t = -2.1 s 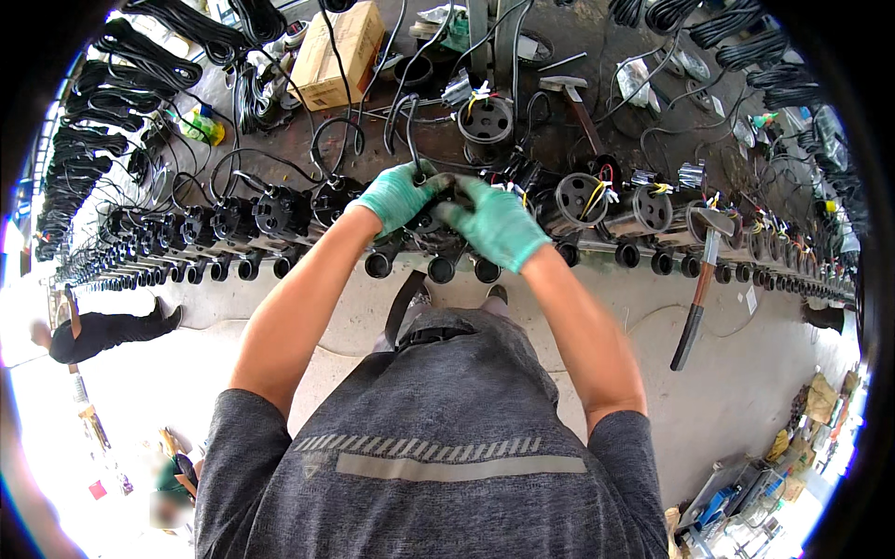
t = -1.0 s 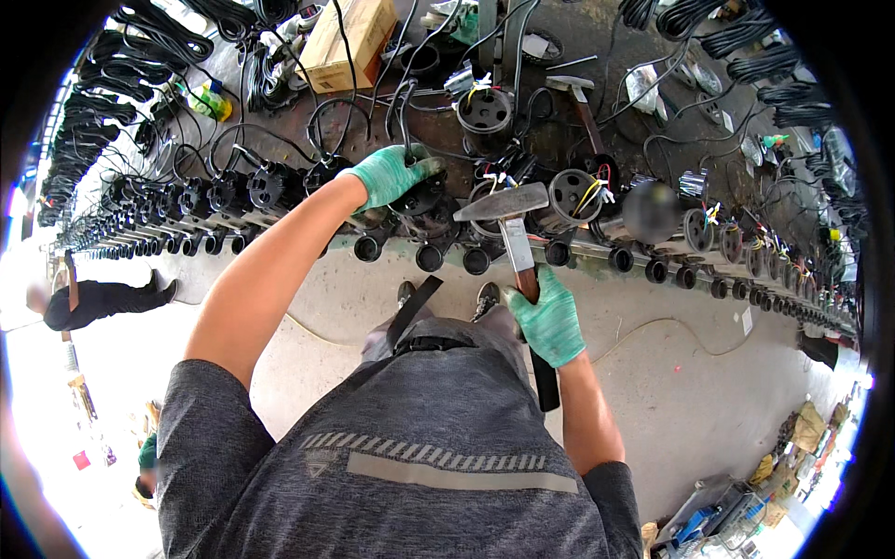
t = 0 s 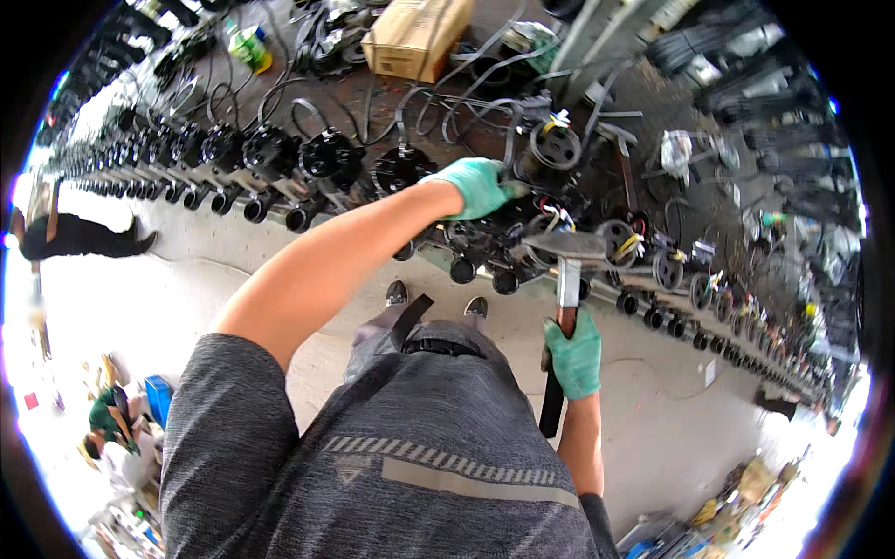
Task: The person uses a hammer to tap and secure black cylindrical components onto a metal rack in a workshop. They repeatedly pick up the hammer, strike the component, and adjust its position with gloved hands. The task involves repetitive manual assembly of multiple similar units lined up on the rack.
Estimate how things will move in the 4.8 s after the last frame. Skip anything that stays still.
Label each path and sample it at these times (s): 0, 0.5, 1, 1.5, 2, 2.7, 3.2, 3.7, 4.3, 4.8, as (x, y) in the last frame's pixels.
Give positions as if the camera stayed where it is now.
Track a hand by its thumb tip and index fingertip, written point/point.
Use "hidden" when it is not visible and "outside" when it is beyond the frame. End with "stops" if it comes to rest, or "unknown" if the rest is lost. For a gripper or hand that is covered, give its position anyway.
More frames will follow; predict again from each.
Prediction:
hammer with black grip: (566, 321) (564, 324) (554, 316) (566, 302) (569, 278) (586, 230) (543, 234) (565, 267) (577, 279) (693, 329)
left hand: (525, 192)/(503, 183) (536, 192)/(516, 188) (533, 190)/(513, 189) (532, 192)/(511, 188) (520, 229)/(493, 166) (512, 239)/(494, 182) (511, 242)/(492, 182) (495, 190)/(495, 183) (483, 187)/(483, 172) (466, 179)/(471, 165)
right hand: (548, 325)/(557, 315) (559, 317)/(553, 316) (555, 294)/(551, 298) (564, 286)/(566, 288) (553, 270)/(570, 270) (557, 242)/(585, 221) (520, 242)/(548, 210) (555, 271)/(580, 268) (553, 279)/(574, 270) (681, 328)/(691, 333)

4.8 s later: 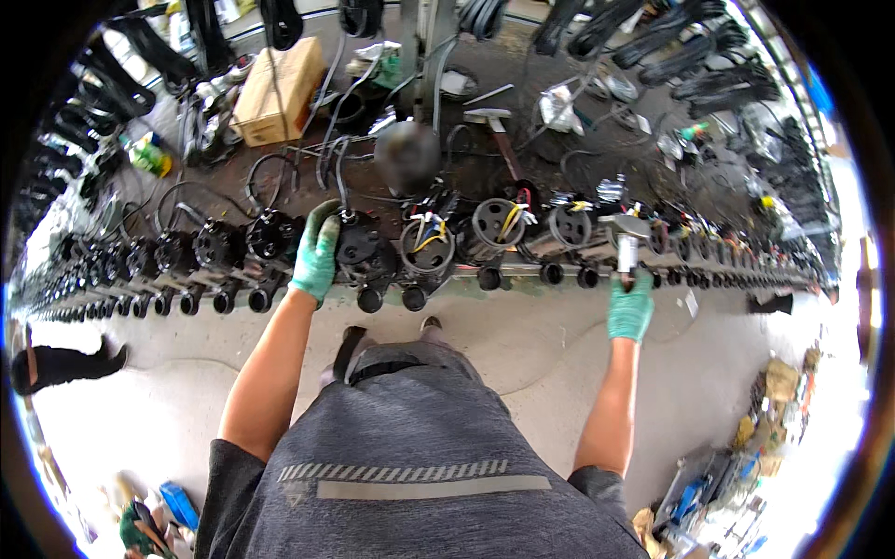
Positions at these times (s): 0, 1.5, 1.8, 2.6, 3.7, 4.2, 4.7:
hammer with black grip: (626, 273) (671, 260) (665, 268) (664, 277) stops
black pump cap with cable: (434, 204) (434, 204) (434, 204) (434, 204) (421, 207) (420, 211) (425, 220)
left hand: (334, 220)/(339, 205) (332, 229)/(339, 219) (323, 229)/(329, 220) (332, 222)/(328, 196) (407, 171)/(414, 174) (416, 171)/(422, 175) (424, 175)/(428, 180)
right hand: (614, 277)/(628, 277) (662, 253)/(670, 245) (655, 250)/(664, 241) (475, 195)/(474, 180) (457, 215)/(459, 187) (395, 243)/(433, 220) (408, 248)/(421, 216)

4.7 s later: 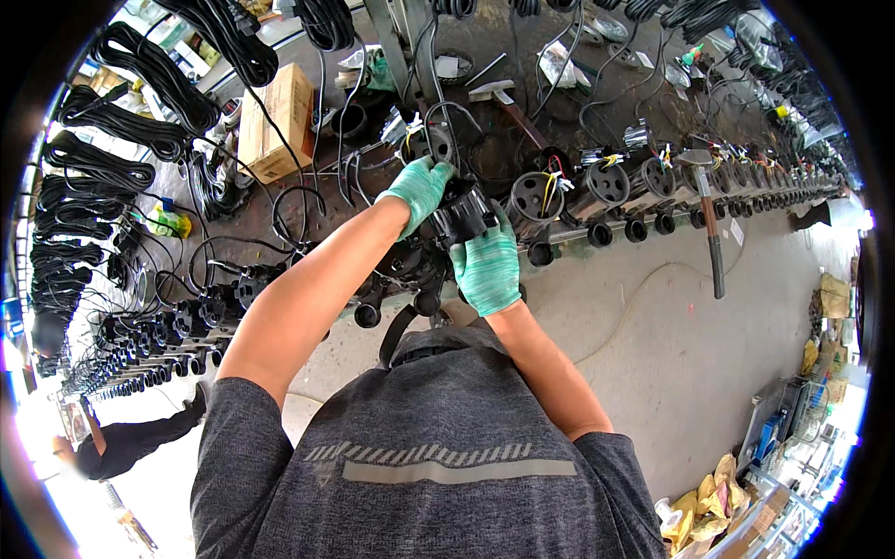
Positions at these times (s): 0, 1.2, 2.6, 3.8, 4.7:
black pump cap with cable: (463, 212) (472, 228) (477, 246) (478, 231) (478, 222)
left hand: (449, 167)/(454, 172) (472, 186)/(460, 179) (483, 221)/(475, 209) (468, 197)/(456, 203) (458, 195)/(446, 201)
right hand: (454, 245)/(459, 210) (476, 243)/(495, 212) (506, 248)/(503, 216) (477, 240)/(461, 206) (481, 227)/(460, 206)

